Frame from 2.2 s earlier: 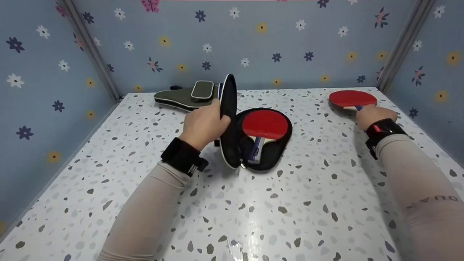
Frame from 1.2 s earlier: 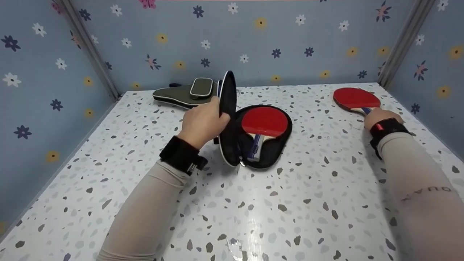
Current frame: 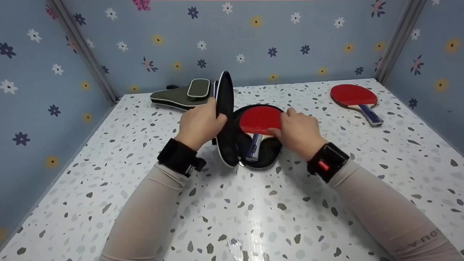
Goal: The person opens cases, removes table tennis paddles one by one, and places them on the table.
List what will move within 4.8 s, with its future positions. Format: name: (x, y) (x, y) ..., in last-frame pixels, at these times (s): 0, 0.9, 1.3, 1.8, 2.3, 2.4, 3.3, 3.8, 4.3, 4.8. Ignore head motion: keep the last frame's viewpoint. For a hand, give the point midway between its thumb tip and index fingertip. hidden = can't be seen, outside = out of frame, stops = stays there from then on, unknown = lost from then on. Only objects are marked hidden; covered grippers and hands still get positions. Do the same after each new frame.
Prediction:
red table tennis paddle: (260, 123) (261, 122) (256, 122) (257, 120) (260, 119) (260, 119) (291, 94) (306, 90) (334, 89) (349, 91)
right hand: (274, 124) (248, 149) (258, 148) (264, 147) (274, 136) (274, 135) (301, 116) (315, 112) (335, 112) (348, 111)

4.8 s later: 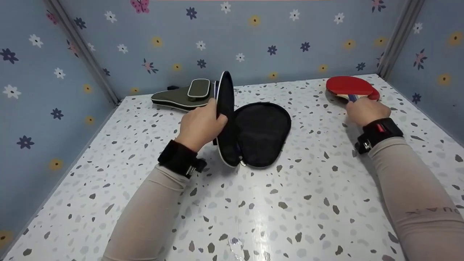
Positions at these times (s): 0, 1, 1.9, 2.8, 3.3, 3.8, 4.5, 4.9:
blue paddle case: (251, 132) (251, 132) (254, 132) (260, 128) (260, 129) (260, 129) (250, 131) (235, 135)
left hand: (213, 111) (214, 111) (226, 111) (267, 121) (273, 132) (272, 137) (250, 144) (217, 149)
right hand: (349, 108) (356, 111) (349, 97) (309, 100) (307, 102) stops

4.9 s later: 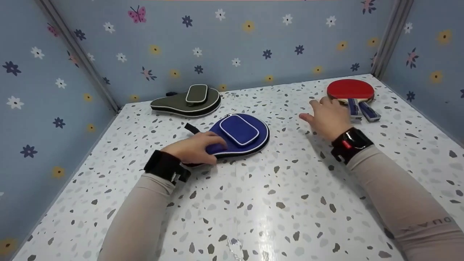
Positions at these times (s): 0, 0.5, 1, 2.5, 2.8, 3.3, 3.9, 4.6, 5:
blue paddle case: (232, 138) (193, 140) (155, 141) (134, 140) stops
olive green paddle case: (189, 102) (189, 102) (189, 102) (189, 102) (189, 102) (189, 102) (191, 100) (209, 106) (224, 112)
left hand: (216, 152) (181, 154) (152, 152) (173, 104) (190, 104) (201, 109) (202, 110) (215, 116) (225, 124)
right hand: (300, 106) (300, 106) (301, 105) (301, 105) (300, 105) (296, 100) (293, 101) (292, 103) (289, 107)

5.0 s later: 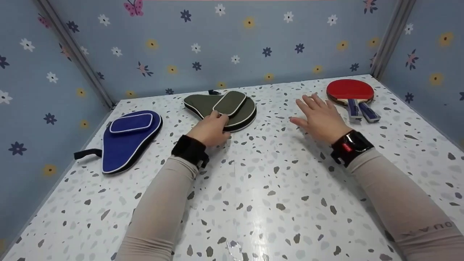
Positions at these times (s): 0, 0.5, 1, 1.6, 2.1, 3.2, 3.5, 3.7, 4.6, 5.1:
olive green paddle case: (223, 110) (241, 115) (265, 122) (270, 126) (270, 127) (270, 127) (270, 127) (270, 127) (269, 127) (265, 130)
left hand: (223, 122) (234, 133) (241, 141) (244, 139) (267, 127) (265, 129) (266, 129) (266, 129) (266, 129) (264, 134)
right hand: (289, 107) (291, 107) (296, 111) (298, 124) (297, 127) (304, 138) (299, 140) (297, 142) (285, 153) (291, 150)

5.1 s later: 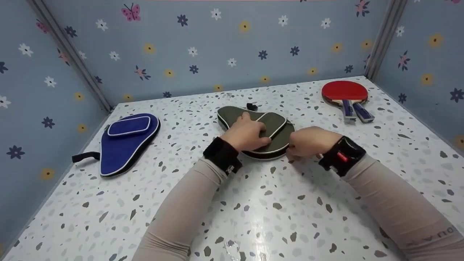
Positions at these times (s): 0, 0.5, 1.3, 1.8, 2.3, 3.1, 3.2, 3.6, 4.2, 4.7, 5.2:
left hand: (260, 135) (262, 145) unknown
right hand: (287, 150) (301, 138) (299, 139) (297, 147) (290, 155) (296, 139) (300, 136) (303, 129) (296, 132) (290, 140) (281, 144)

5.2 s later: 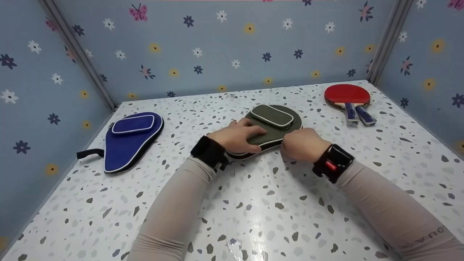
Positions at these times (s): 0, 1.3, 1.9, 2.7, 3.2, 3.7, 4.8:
left hand: (258, 138) (277, 154) (274, 154) (272, 150) (271, 150) (268, 147) (268, 144)
right hand: (284, 145) (298, 135) (300, 144) (300, 152) (297, 159) (296, 165) (269, 168)

